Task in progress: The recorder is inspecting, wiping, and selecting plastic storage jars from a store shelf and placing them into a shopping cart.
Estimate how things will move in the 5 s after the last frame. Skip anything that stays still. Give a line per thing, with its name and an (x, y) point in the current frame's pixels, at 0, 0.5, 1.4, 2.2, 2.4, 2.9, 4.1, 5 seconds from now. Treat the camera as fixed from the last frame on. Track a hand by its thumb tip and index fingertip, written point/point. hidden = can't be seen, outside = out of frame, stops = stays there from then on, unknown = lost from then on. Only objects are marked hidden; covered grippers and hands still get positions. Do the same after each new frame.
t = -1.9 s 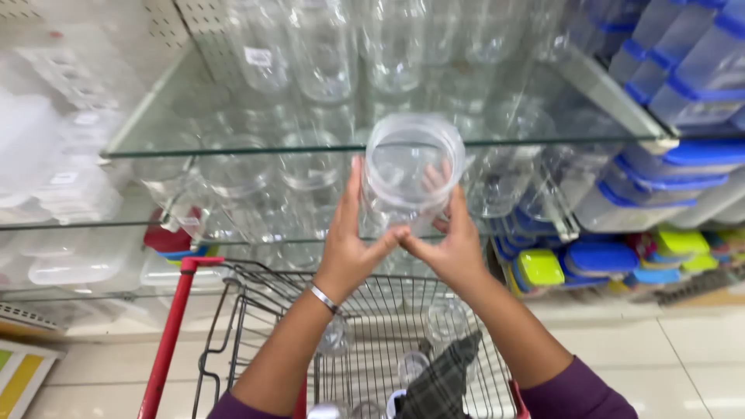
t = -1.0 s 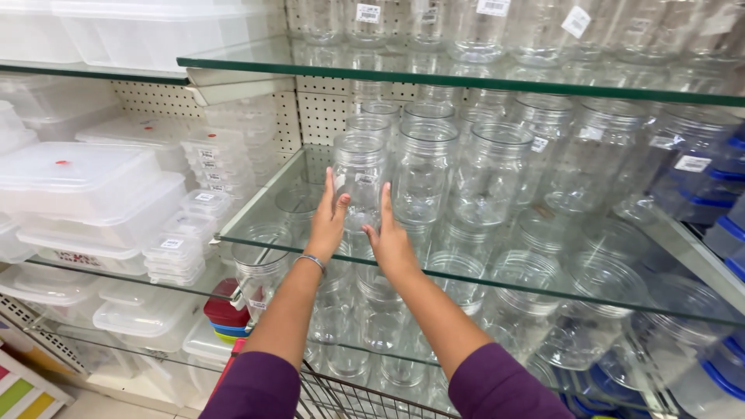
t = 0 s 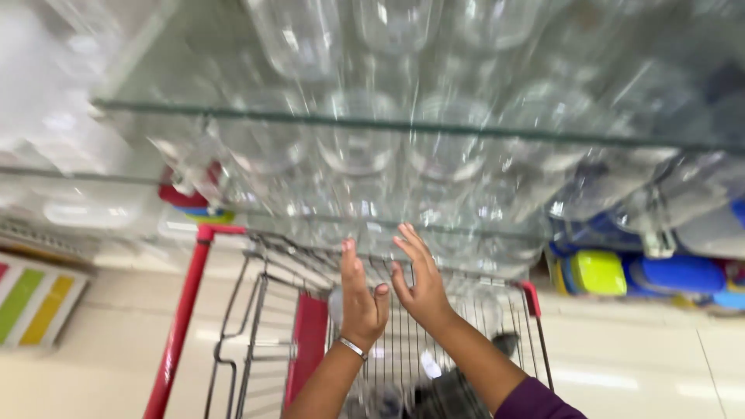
clear plastic jar: hidden (387, 413) (383, 396) (384, 375) (386, 377) (394, 383) (404, 382) outside
dark plaid cloth: (460, 390) (460, 390) (460, 390) (459, 387) (461, 387) (463, 380) (467, 352) (432, 373)
left hand: (384, 284)/(358, 257) (390, 399)/(385, 377) (377, 377)/(378, 367) (396, 363)/(379, 315) (396, 358)/(380, 315) (404, 356)/(387, 322) (396, 341)/(390, 323) (442, 413)/(396, 345)
right hand: (393, 265)/(395, 237) (406, 375)/(400, 365) (390, 370)/(391, 367) (495, 352)/(495, 347) (509, 359)/(516, 359) (490, 344)/(499, 344) (471, 373)/(477, 373) (440, 378)/(432, 355)

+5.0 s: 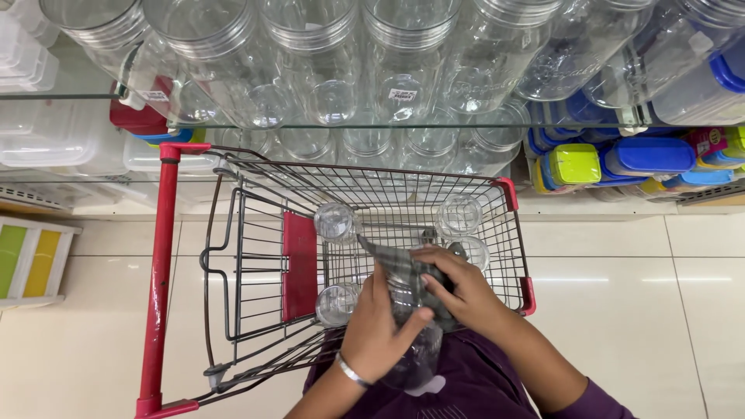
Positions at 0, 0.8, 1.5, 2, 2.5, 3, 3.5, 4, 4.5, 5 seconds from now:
clear plastic jar: (410, 326) (403, 332) (408, 328) (406, 336) (392, 313) (369, 274) (393, 301) (372, 304) (391, 335) (390, 332)
dark plaid cloth: (413, 277) (398, 274) (402, 263) (405, 266) (384, 261) (398, 296) (424, 259) (398, 316) (414, 323) (412, 314)
left hand: (425, 309)/(376, 257) (412, 329)/(390, 267) (433, 331)/(381, 272) (394, 295)/(404, 270) (370, 287)/(365, 263) (356, 290)/(336, 247) (381, 312)/(362, 252) (356, 305)/(336, 265) (392, 350)/(381, 280) (383, 336)/(368, 279)
right hand: (421, 280)/(412, 261) (406, 281)/(399, 260) (408, 272)/(405, 253) (416, 272)/(409, 254) (402, 298)/(399, 252) (397, 322)/(385, 289) (432, 262)/(406, 262) (392, 373)/(391, 269) (407, 394)/(396, 287) (415, 306)/(401, 297)

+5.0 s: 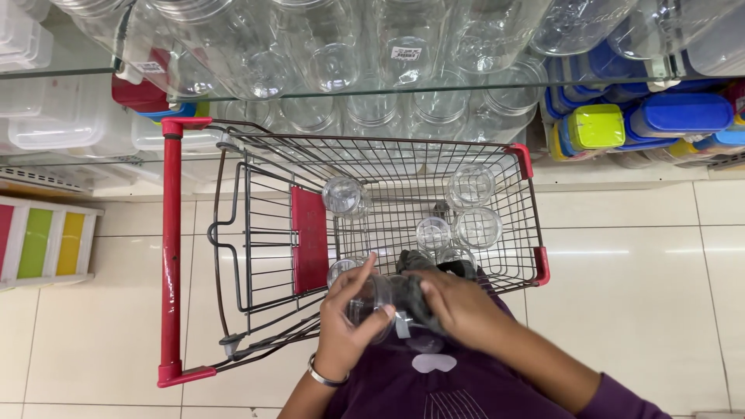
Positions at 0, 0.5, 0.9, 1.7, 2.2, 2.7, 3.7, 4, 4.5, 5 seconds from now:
clear plastic jar: (398, 310) (419, 324) (433, 320) (431, 329) (422, 306) (412, 251) (410, 156) (407, 170) (418, 178) (405, 175)
dark plaid cloth: (421, 291) (416, 282) (427, 272) (426, 271) (454, 266) (441, 238) (435, 191) (485, 150) (460, 190) (450, 173)
left hand: (391, 313)/(375, 257) (403, 354)/(400, 284) (411, 332)/(377, 263) (424, 360)/(411, 294) (397, 330)/(377, 285) (391, 262)/(367, 224) (395, 202)/(351, 183) (409, 223)/(353, 193) (374, 218)/(326, 187) (368, 209)/(352, 188)
right hand: (424, 283)/(410, 275) (418, 279)/(396, 275) (432, 271)/(422, 270) (416, 280)/(403, 286) (445, 252)/(425, 264) (451, 215)/(427, 208) (437, 190)/(467, 147) (440, 165)/(443, 106) (505, 133)/(473, 119) (442, 185)/(475, 138)

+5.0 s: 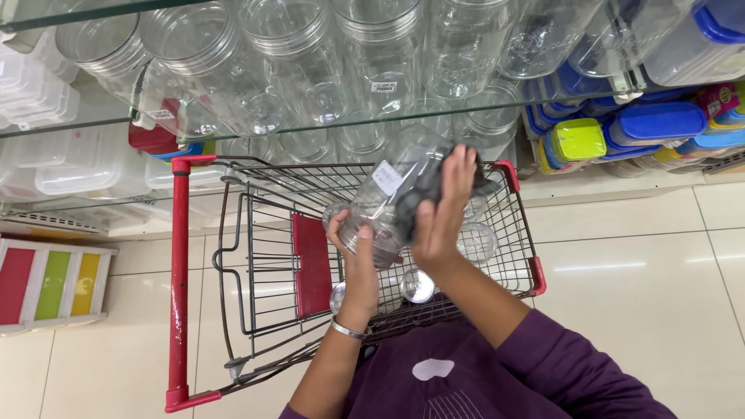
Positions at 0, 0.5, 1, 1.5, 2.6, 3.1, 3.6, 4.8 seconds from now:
clear plastic jar: (396, 196) (382, 231) (402, 246) (361, 200) outside outside outside hidden
clear plastic jar: (339, 299) (339, 299) (339, 299) (339, 299) (339, 299) (339, 299) (339, 299) (373, 315)
dark plaid cloth: (428, 192) (442, 227) (435, 231) (411, 266) (384, 263) stops
left hand: (363, 230)/(348, 212) (391, 247)/(368, 205) (403, 277)/(388, 228) (378, 220)/(336, 178) outside outside outside (364, 321)/(355, 316)
right hand: (427, 203)/(453, 159) (386, 234)/(401, 170) (437, 182)/(398, 204) (409, 226)/(409, 206) outside outside outside (379, 301)/(384, 290)

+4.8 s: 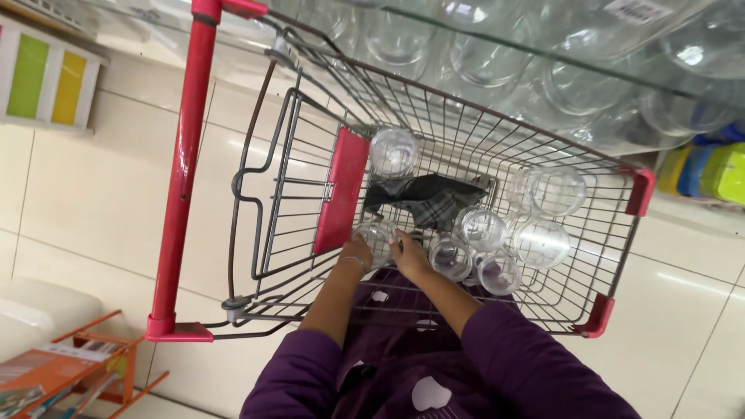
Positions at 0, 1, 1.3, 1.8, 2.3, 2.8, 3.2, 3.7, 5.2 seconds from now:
clear plastic jar: (374, 244) (375, 249) (376, 249) (399, 268) (433, 305) (433, 314) (422, 307) (417, 302) (459, 298)
dark plaid cloth: (425, 199) (426, 202) (404, 207) (433, 239) (479, 297) (476, 293) (464, 296) (447, 280) (514, 275)
left hand: (364, 250)/(356, 239) (391, 252)/(361, 201) (374, 229)/(354, 200) (394, 235)/(371, 206) (437, 290)/(405, 228) (419, 325)/(397, 233) (409, 319)/(388, 230) (430, 301)/(393, 211) (456, 376)/(469, 300)
right hand: (389, 240)/(397, 228) (424, 228)/(425, 223) (408, 214)/(411, 203) (430, 280)/(431, 267) (457, 279)/(450, 254) (457, 269)/(448, 258) (449, 290)/(438, 268) (430, 276)/(427, 270) (500, 256)/(472, 249)

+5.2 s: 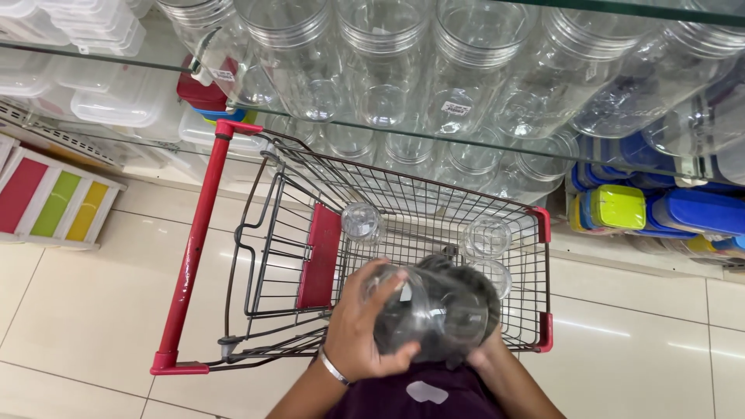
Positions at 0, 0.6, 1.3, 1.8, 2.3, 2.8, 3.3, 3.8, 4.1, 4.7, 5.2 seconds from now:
clear plastic jar: (425, 314) (415, 307) (419, 341) (423, 343) (417, 337) (412, 342) (422, 346) (437, 342) (433, 349) (415, 334) (442, 337)
dark plaid cloth: (468, 293) (459, 307) (456, 276) (446, 272) (449, 278) (453, 279) (479, 286) (460, 275) (459, 279) (455, 279) (391, 287)
left hand: (420, 360)/(413, 285) (406, 349)/(401, 269) (416, 294)/(382, 242) (380, 321)/(415, 281) (399, 308)/(386, 276) (369, 298)/(423, 296) (403, 307)/(398, 297) (443, 347)/(411, 287) (409, 316)/(403, 289) (389, 337)/(397, 273) (429, 401)/(396, 288)
right hand: (459, 286)/(438, 285) (444, 300)/(421, 293) (454, 302)/(450, 277) (465, 302)/(459, 272) (449, 301)/(454, 272) (454, 299)/(459, 265) (495, 292)/(479, 268) (465, 297)/(466, 257) (461, 304)/(458, 278) (449, 313)/(438, 279) (450, 309)/(434, 287)

